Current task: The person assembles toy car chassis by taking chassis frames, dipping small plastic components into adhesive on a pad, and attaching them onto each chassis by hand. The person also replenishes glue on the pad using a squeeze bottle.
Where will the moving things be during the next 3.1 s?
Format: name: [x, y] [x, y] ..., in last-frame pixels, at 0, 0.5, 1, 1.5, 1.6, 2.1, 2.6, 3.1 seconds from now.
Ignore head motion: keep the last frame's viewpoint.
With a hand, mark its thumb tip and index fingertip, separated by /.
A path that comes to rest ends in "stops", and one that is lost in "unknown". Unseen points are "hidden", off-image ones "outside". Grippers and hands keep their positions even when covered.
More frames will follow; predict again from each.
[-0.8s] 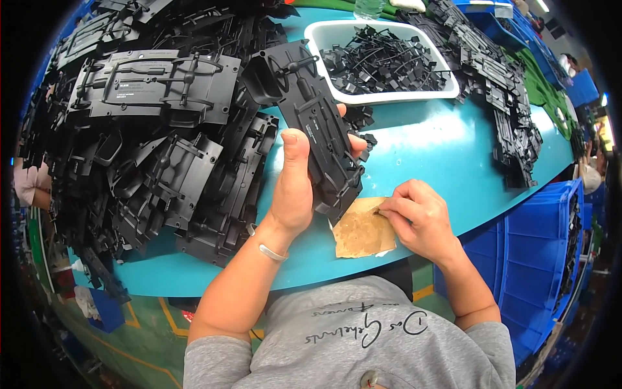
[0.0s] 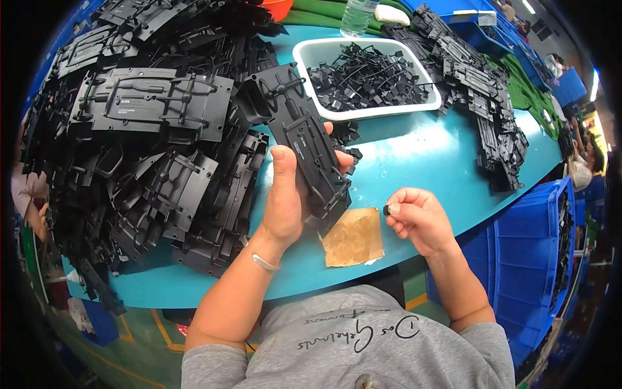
black toy car chassis: [299, 144] [304, 147] [310, 150] [315, 151] [317, 151] [318, 149] [36, 194] [38, 203]
small black plastic component: [387, 210] [369, 222] [364, 208] [359, 210] [359, 209] [362, 207] hidden hidden
left hand: [270, 141]/[330, 129] [272, 142]/[333, 131] [264, 144]/[342, 134] [274, 152]/[347, 139] [277, 155]/[349, 140] [280, 158]/[350, 141] [62, 196]/[71, 106] [26, 185]/[35, 180]
right hand: [390, 207]/[389, 212] [380, 221]/[376, 220] [376, 212]/[376, 208] [373, 215]/[371, 208] [372, 216]/[370, 210] [369, 215]/[371, 208] [398, 193]/[397, 188] [386, 173]/[387, 166]

